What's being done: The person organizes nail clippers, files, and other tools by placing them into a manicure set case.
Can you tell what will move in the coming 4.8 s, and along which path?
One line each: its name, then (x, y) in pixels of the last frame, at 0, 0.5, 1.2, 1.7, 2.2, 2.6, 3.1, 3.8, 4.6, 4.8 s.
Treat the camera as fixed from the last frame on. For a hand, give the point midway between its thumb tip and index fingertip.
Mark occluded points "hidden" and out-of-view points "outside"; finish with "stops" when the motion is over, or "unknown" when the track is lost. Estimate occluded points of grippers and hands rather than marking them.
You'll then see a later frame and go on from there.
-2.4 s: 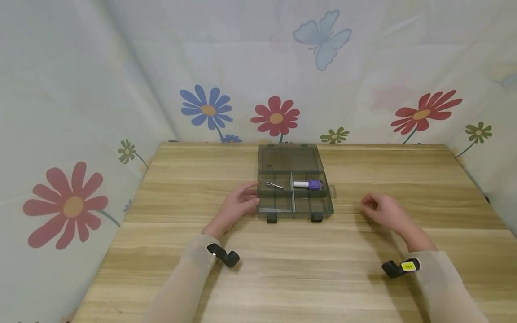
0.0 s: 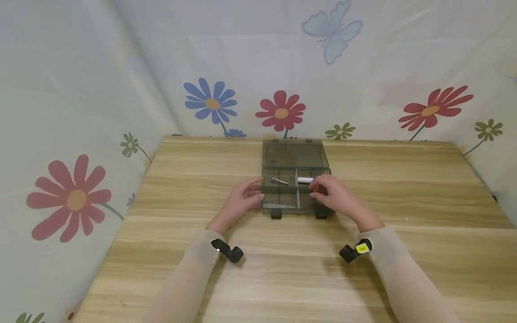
small thin metal pin: hidden hidden hidden hidden hidden hidden hidden (407, 222) (400, 216) (395, 210)
right hand: (304, 192) (310, 188) (331, 190) (347, 194) (363, 201) (383, 207) (400, 214) (399, 218) (392, 211) (389, 207)

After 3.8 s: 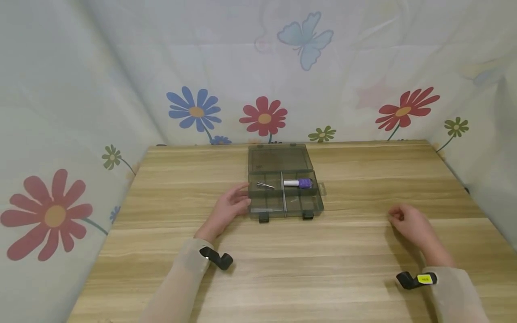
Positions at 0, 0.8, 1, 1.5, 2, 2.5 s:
small thin metal pin: (388, 217) (381, 212) (376, 207) (364, 197) (345, 192) (322, 192)
right hand: (381, 214) (374, 207) (371, 204) (358, 195) (340, 191) (318, 191)

